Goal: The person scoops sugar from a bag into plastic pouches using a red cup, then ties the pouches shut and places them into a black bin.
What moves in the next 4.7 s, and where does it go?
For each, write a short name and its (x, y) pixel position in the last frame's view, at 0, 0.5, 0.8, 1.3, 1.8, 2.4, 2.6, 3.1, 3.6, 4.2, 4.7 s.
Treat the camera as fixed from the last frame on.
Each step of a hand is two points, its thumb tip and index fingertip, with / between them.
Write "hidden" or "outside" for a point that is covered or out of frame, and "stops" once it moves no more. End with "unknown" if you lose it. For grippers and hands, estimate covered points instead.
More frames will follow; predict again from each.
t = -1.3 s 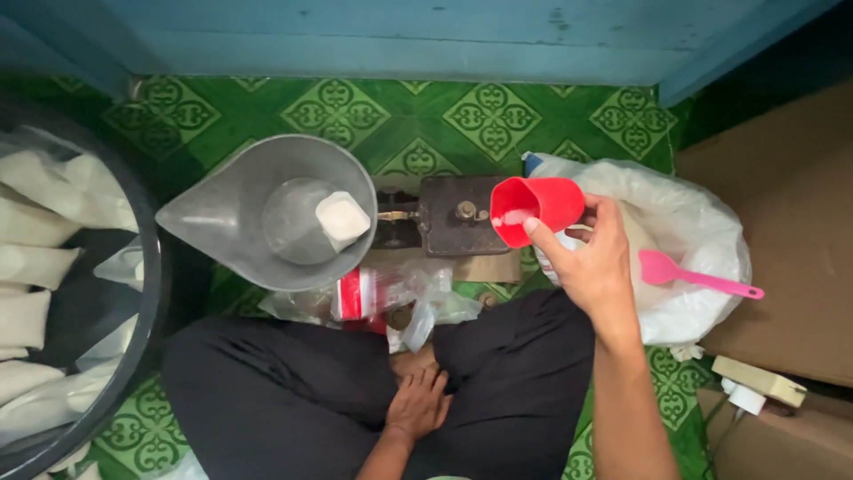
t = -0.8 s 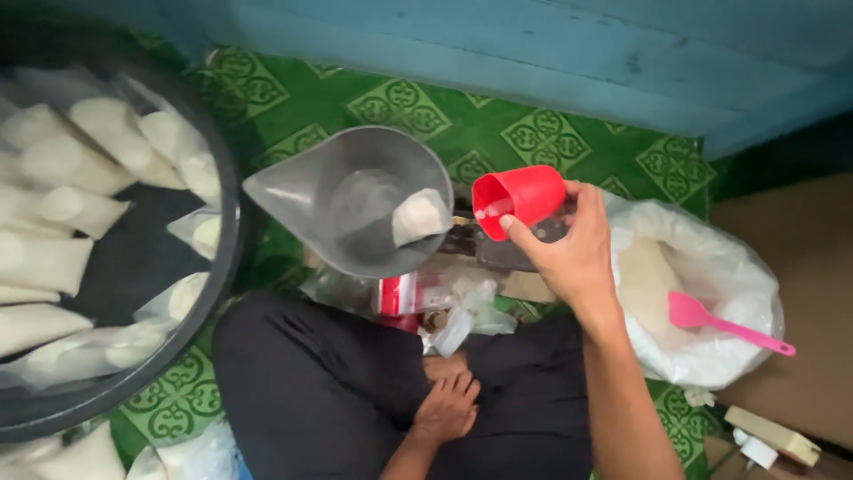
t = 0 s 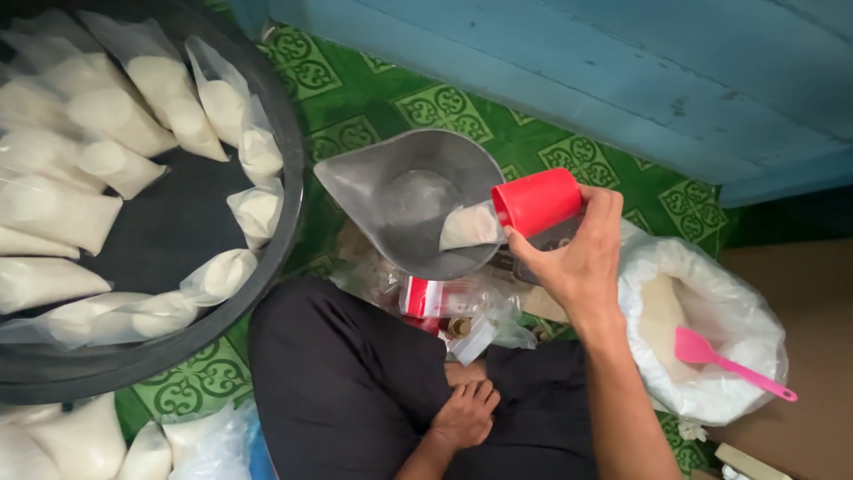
red plastic cup: (537, 201) (535, 204) (537, 204) (538, 203) (553, 203) (620, 249) (652, 275) (699, 301) (681, 313) (665, 320) (665, 320)
right hand: (513, 233)/(573, 194) (510, 236)/(571, 197) (513, 236)/(573, 198) (514, 236)/(573, 197) (532, 227)/(587, 200) (634, 259)/(632, 250) (659, 286)/(662, 278) (702, 311)/(697, 304) (663, 316)/(699, 315) (604, 349)/(618, 334) (555, 338)/(558, 327)

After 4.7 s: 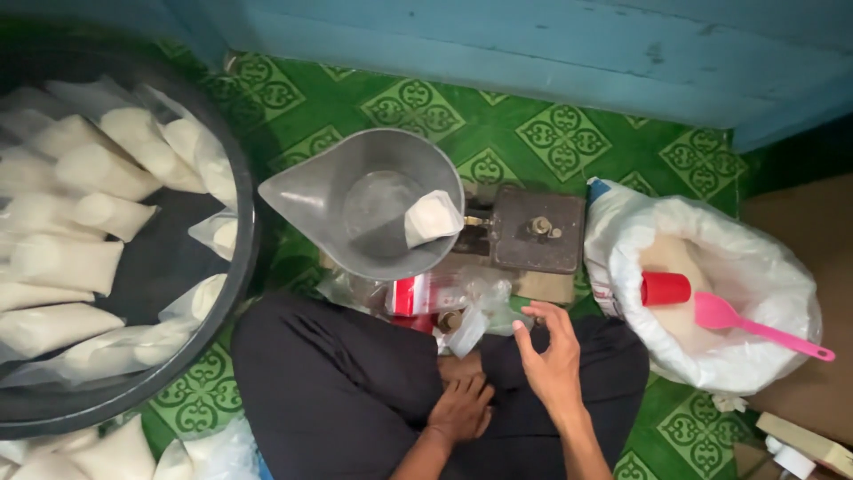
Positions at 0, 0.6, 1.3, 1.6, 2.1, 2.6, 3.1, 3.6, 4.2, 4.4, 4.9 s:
clear plastic pouch of sugar: (433, 219) (433, 219) (433, 219) (433, 219) (438, 219) (439, 217) (427, 213) (375, 281) (369, 339) (380, 371) (296, 398)
left hand: (490, 411)/(490, 388) (489, 410)/(491, 386) (482, 386)/(491, 375) (437, 286)/(449, 258) (430, 244)/(432, 239) (425, 244)/(430, 240) (402, 237)/(409, 241) (386, 431)/(221, 269) outside/(273, 454) outside/(275, 470) outside
right hand: (520, 325)/(523, 313) (492, 327)/(495, 318) (510, 279)/(511, 268) (462, 214)/(467, 189) (443, 201)/(446, 197) (448, 200)/(449, 198) (441, 198)/(442, 194) (368, 294)/(377, 294) (425, 376)/(348, 331) (375, 367)/(308, 346) (304, 359)/(260, 388)

